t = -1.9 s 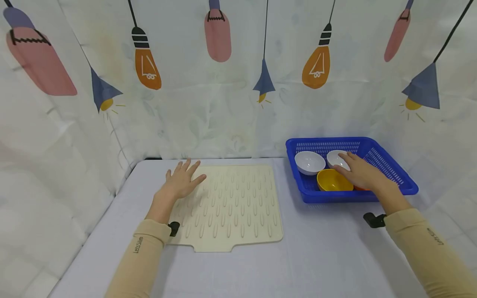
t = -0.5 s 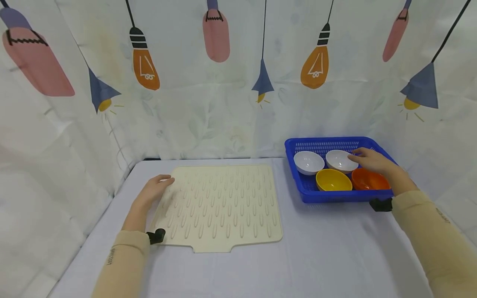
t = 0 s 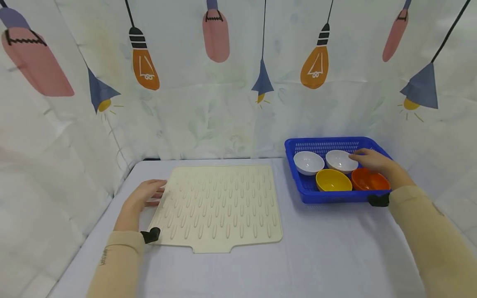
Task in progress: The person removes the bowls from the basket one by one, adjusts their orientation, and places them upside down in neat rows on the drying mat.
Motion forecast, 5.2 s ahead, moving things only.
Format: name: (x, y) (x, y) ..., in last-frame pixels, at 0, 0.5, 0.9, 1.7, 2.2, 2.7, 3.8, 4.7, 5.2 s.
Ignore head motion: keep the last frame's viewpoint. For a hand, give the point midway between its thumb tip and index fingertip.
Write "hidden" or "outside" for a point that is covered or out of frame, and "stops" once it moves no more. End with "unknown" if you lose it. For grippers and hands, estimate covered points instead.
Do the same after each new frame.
white bowl: (341, 161) (341, 161) (341, 161) (341, 161) (338, 161) (337, 160) (339, 157) (329, 148) (318, 146)
left hand: (154, 184) (153, 193) stops
right hand: (349, 156) (349, 153) (351, 149) (347, 151) (345, 154) (344, 156) (348, 151) (336, 143) (324, 141)

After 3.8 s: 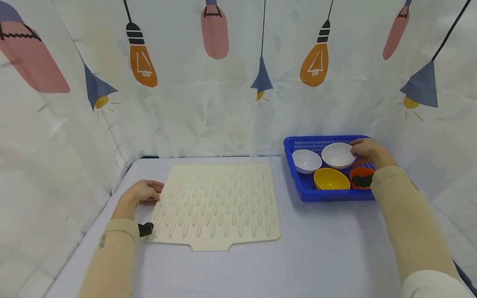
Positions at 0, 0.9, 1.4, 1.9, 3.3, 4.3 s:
white bowl: (338, 156) (329, 147) (317, 145) (304, 147) (265, 176) (252, 191)
right hand: (347, 150) (335, 142) (323, 139) (310, 141) (270, 170) (256, 185)

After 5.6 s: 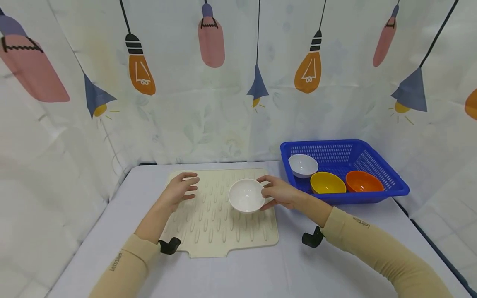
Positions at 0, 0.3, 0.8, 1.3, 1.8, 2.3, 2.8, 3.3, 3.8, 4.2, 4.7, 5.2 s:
left hand: (188, 177) (201, 181) (218, 187) (223, 189) (223, 190) (223, 191) (222, 190) (222, 191) (224, 193) (226, 198) (230, 207) (231, 214)

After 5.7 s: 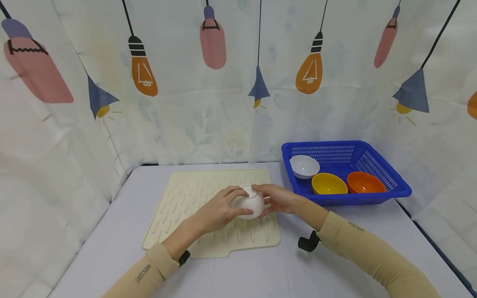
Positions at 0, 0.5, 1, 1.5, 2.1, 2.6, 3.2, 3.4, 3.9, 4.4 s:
left hand: (237, 215) (237, 217) (241, 208) (242, 207) (241, 206) (240, 207) (236, 204) stops

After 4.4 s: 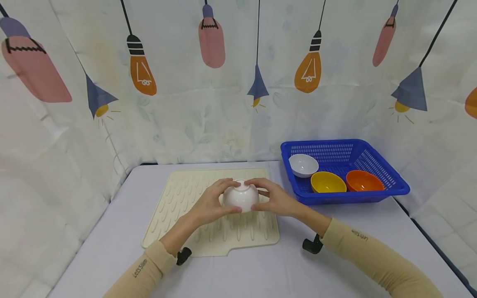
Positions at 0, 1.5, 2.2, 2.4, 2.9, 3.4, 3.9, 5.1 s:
white bowl: (241, 196) (221, 190) (210, 186) (208, 185) (202, 186) stops
left hand: (233, 200) (210, 191) (198, 187) (196, 187) (193, 187) (191, 188) (190, 187) (183, 183)
right hand: (240, 197) (216, 190) (205, 186) (202, 186) (199, 186) (200, 184) (201, 187) (211, 197)

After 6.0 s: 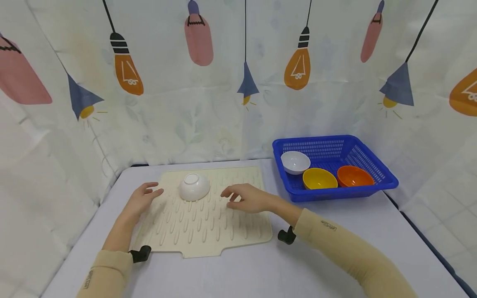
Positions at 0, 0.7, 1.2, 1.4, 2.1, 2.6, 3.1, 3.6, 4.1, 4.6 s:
left hand: (149, 187) (143, 192) (139, 202) (138, 205) stops
right hand: (216, 204) (237, 190) (252, 169) (257, 162) (274, 145) (287, 139) (302, 141) (301, 146) (298, 151) (299, 158)

